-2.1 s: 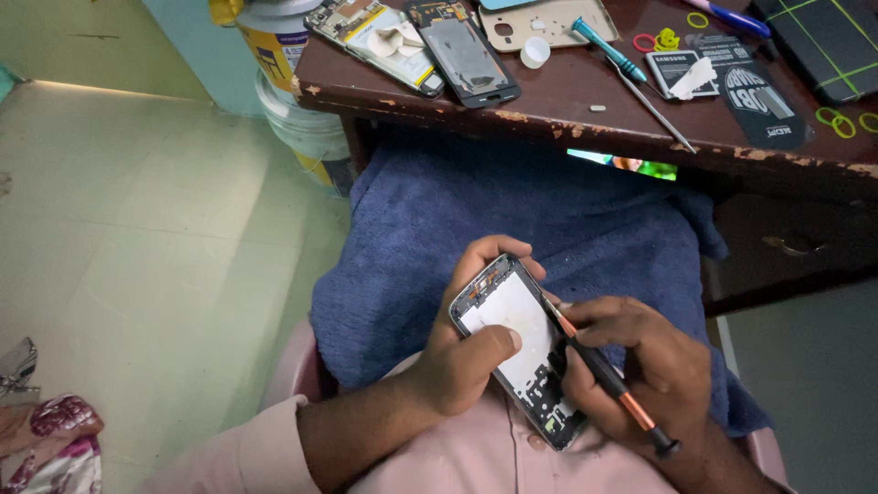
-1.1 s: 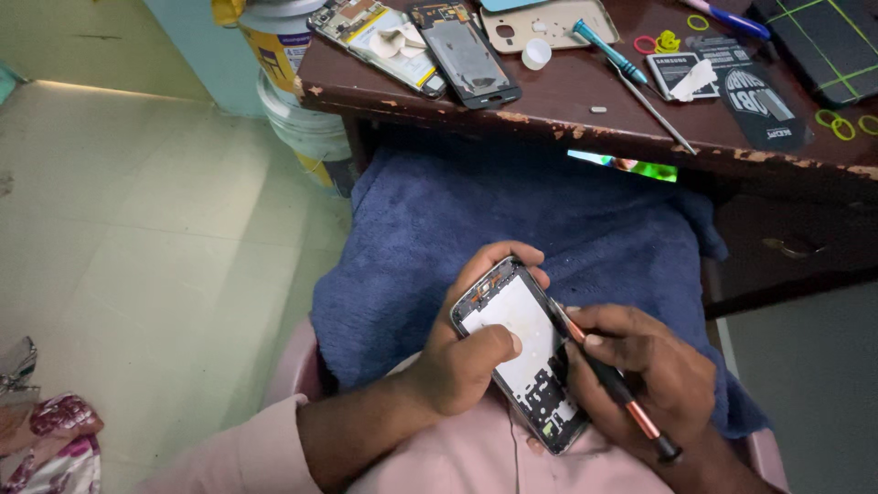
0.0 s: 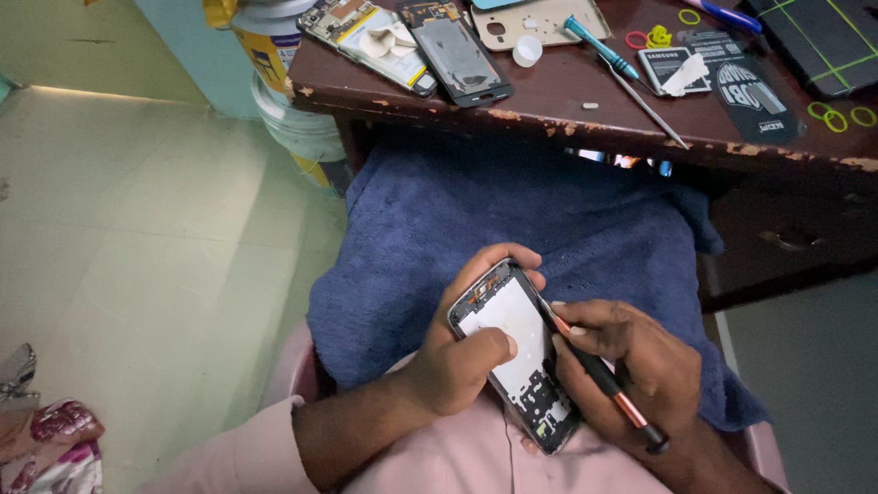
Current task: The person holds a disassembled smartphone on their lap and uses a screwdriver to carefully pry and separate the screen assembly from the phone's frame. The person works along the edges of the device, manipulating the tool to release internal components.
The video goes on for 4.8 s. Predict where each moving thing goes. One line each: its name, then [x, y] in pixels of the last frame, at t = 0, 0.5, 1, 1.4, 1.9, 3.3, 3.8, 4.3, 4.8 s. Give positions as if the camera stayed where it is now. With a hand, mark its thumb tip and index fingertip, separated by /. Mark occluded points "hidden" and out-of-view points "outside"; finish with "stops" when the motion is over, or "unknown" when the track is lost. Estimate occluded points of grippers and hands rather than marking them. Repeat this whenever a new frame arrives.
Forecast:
right hand: [555, 347]/[579, 334] [560, 353]/[590, 342] [558, 353]/[591, 343] [558, 349]/[578, 337] [563, 362]/[573, 349] [565, 345]/[604, 343] [565, 352]/[599, 344] [559, 343]/[594, 339] [568, 338]/[606, 339]

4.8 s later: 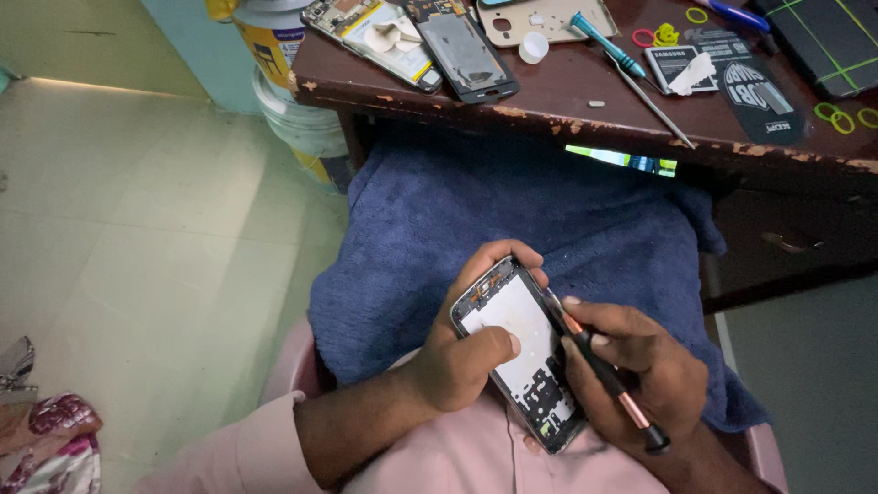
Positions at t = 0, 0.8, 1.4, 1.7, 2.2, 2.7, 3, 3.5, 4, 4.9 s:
right hand: [569, 339]/[606, 340] [564, 336]/[600, 337] [565, 339]/[607, 339] [559, 334]/[595, 333] [565, 339]/[608, 340] [564, 337]/[606, 337] [561, 338]/[601, 338] [561, 332]/[601, 334] [561, 344]/[598, 341] [555, 332]/[591, 331]

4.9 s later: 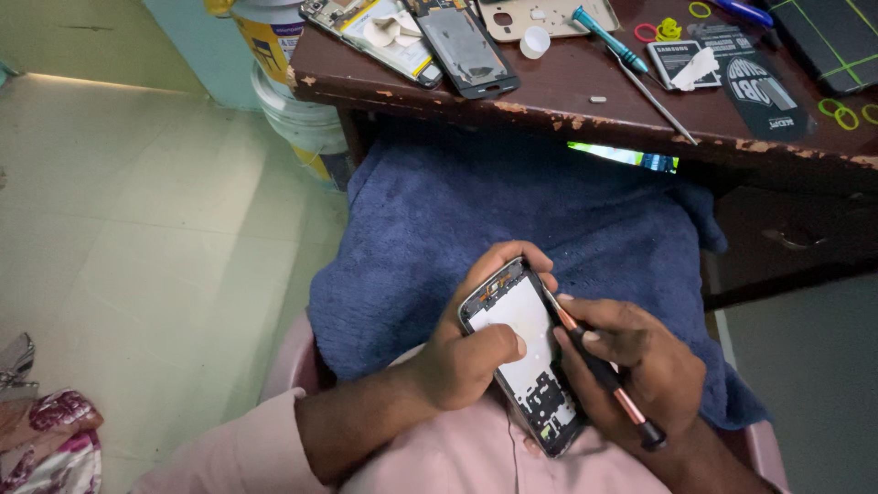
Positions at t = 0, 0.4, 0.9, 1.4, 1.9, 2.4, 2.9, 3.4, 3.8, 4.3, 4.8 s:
black and orange screwdriver: [599, 365] [603, 372] [603, 367] [613, 372] [600, 368] [608, 374] [605, 366] [611, 316] [577, 303] [581, 308] [587, 316]
left hand: [507, 346]/[545, 266] [507, 346]/[543, 263] [508, 344]/[544, 261] [509, 347]/[545, 264] [509, 346]/[544, 263] [510, 350]/[546, 265] [510, 346]/[548, 264] [526, 353]/[539, 230] [532, 350]/[542, 242] [527, 348]/[547, 249] [528, 347]/[549, 256]
right hand: [557, 331]/[593, 331] [565, 337]/[602, 341] [562, 337]/[598, 337] [568, 333]/[612, 335] [559, 337]/[594, 337] [566, 336]/[604, 338] [562, 333]/[603, 333] [555, 292]/[556, 274] [552, 293]/[565, 269] [557, 279]/[565, 271] [561, 282]/[568, 287]

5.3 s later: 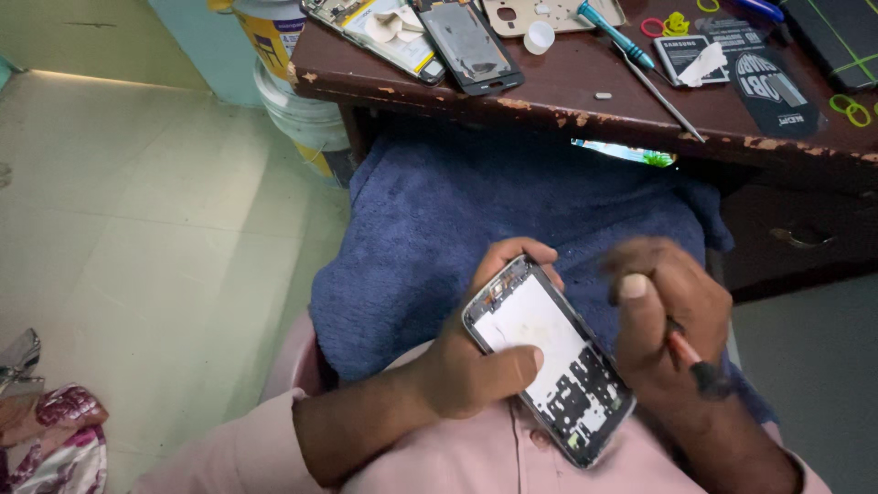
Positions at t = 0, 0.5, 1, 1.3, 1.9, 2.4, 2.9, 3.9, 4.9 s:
black and orange screwdriver: [665, 325] [628, 377] [624, 377] stops
left hand: [527, 361]/[542, 254] [528, 367]/[543, 256] [525, 368]/[542, 265] [525, 366]/[545, 266] [527, 366]/[545, 265] [524, 366]/[547, 266] [527, 366]/[547, 262] [525, 366]/[552, 265] [527, 365]/[559, 268]
right hand: [640, 278]/[619, 289] [584, 347]/[616, 341] [581, 355]/[601, 344] [576, 350]/[597, 342] [574, 354]/[603, 345] [573, 347]/[597, 344] [575, 341]/[613, 339] [575, 339]/[606, 330] [576, 340]/[604, 329]

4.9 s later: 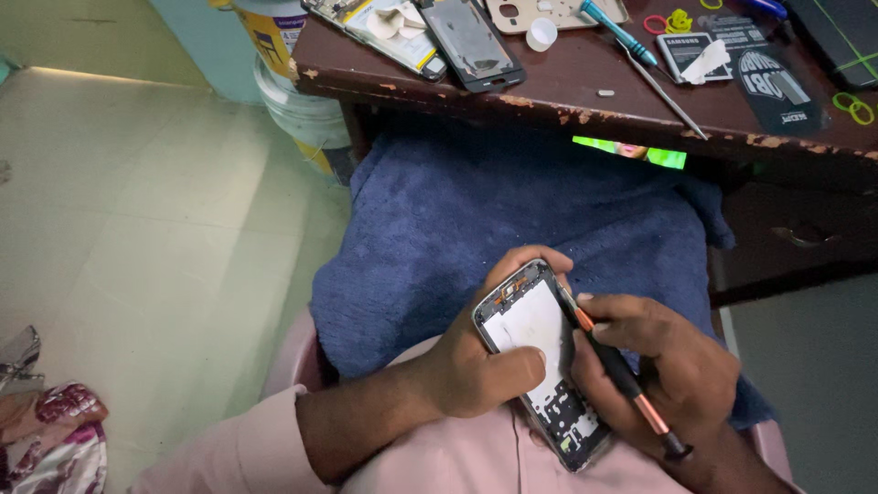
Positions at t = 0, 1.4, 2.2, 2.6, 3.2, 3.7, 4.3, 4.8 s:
disassembled smartphone frame with white interior: [546, 362] [540, 343] [538, 346] [541, 346] [539, 344] [537, 346] [536, 348] [536, 353]
black and orange screwdriver: [620, 370] [605, 339] [605, 346] [612, 344] [605, 350] [618, 354] [620, 361] [612, 361]
left hand: [527, 363]/[560, 266] [532, 337]/[557, 251] [528, 342]/[554, 255] [528, 343]/[555, 253] [524, 346]/[552, 256] [526, 346]/[552, 257] [525, 351]/[554, 261] [523, 353]/[555, 270]
right hand: [577, 338]/[605, 327] [565, 308]/[593, 303] [567, 316]/[594, 311] [572, 314]/[596, 304] [559, 319]/[588, 319] [576, 318]/[607, 312] [577, 326]/[604, 327] [572, 328]/[594, 330]

